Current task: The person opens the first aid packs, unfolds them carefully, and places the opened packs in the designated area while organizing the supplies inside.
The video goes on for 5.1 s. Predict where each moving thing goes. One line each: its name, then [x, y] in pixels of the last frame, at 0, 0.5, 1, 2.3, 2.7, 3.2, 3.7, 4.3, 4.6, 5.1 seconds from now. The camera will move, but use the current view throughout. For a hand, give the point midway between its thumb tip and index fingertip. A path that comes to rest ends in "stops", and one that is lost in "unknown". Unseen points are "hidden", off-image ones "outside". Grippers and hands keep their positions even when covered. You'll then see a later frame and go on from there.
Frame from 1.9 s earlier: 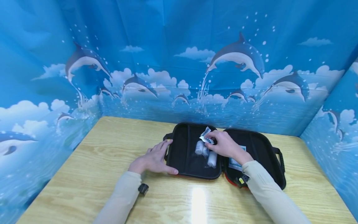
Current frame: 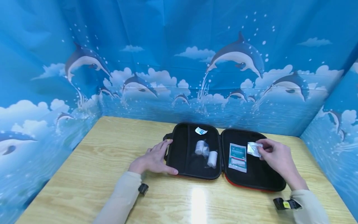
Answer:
small white wipe packet: [255, 149] [266, 155] [266, 161] [253, 161] [249, 163] [244, 165] stops
right hand: [257, 146] [269, 151] [268, 156] [258, 154] [257, 152] [253, 151] [246, 146] [222, 136] [214, 133] [203, 130]

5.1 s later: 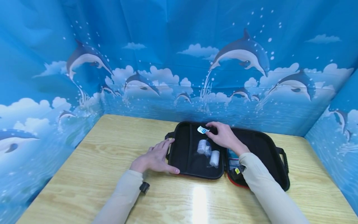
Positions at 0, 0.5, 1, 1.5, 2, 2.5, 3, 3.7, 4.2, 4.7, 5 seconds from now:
small white and blue wipe packet: [203, 130] [203, 130] [201, 131] [202, 132] [205, 131] [213, 129] [225, 133] [237, 140] [248, 143] [257, 147] [263, 149]
right hand: [206, 129] [201, 131] [201, 133] [203, 131] [205, 130] [212, 127] [225, 131] [238, 136] [249, 140] [259, 145] [265, 147]

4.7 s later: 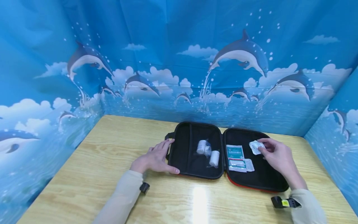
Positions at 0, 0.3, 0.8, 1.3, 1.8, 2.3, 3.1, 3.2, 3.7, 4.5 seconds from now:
small white and blue wipe packet: [257, 147] [263, 149] [268, 154] [267, 156] [266, 156] [264, 156] [251, 156] [249, 155] [245, 152] [245, 152]
right hand: [259, 145] [265, 147] [270, 151] [269, 153] [270, 155] [266, 155] [259, 150] [259, 148] [255, 145] unknown

